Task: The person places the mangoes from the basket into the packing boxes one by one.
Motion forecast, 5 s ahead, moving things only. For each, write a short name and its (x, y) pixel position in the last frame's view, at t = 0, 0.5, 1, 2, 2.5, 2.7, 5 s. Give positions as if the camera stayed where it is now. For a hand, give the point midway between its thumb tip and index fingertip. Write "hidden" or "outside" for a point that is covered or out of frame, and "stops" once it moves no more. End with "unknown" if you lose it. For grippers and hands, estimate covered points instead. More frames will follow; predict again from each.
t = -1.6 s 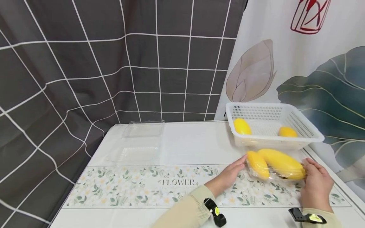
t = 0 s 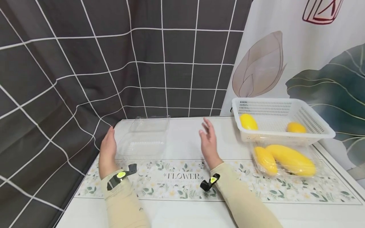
clear plastic clamshell box: (144, 141) (144, 141) (150, 142) (195, 141) (205, 141) stops
small orange-yellow mango: (296, 128) (296, 128) (296, 128) (296, 128) (296, 128) (296, 128) (285, 124)
left hand: (111, 128) (113, 135) (125, 136) (174, 138) (185, 138) stops
right hand: (205, 124) (174, 141) (170, 149) (220, 149) (232, 148) (232, 146) (284, 120)

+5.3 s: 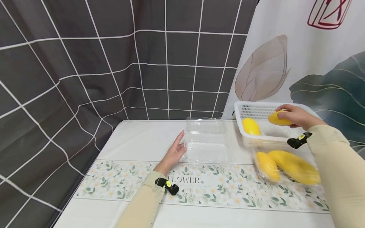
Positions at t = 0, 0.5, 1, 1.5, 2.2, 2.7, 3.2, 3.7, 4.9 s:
small orange-yellow mango: (280, 118) (245, 114) (206, 133) (199, 146) (197, 157) stops
large yellow mango: (252, 128) (252, 128) (252, 128) (252, 128) (252, 128) (252, 128) (252, 128) (252, 130) (264, 134)
right hand: (280, 113) (245, 109) (204, 130) (197, 144) (198, 155) (214, 126) (252, 121) (256, 127) (272, 140)

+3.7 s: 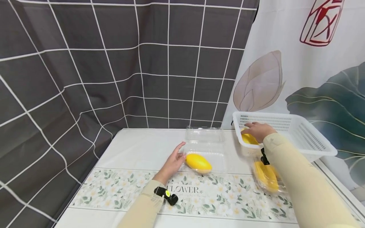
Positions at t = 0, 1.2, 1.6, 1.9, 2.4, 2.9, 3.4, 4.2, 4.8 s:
large yellow mango: (250, 138) (262, 143) (262, 134) (243, 125) (214, 143) (211, 153) (204, 157) (207, 153) (207, 153)
left hand: (187, 149) (188, 148) (188, 149) (187, 149) (187, 148) (187, 148) (182, 150) (180, 143) (178, 140)
right hand: (254, 136) (270, 149) (266, 138) (246, 128) (218, 147) (213, 154) (207, 157) (223, 143) (223, 139)

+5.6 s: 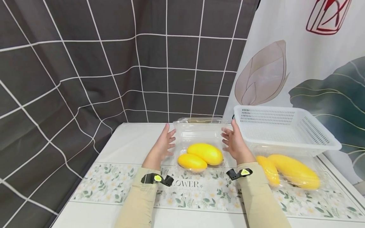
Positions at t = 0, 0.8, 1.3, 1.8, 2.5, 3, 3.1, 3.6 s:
clear plastic clamshell box: (199, 149) (197, 145) (198, 144) (197, 144) (197, 144) (197, 139) stops
left hand: (174, 128) (175, 128) (177, 137) (178, 140) (178, 144) stops
right hand: (229, 125) (223, 131) (224, 134) (223, 139) (221, 142) (226, 143) (226, 143) unknown

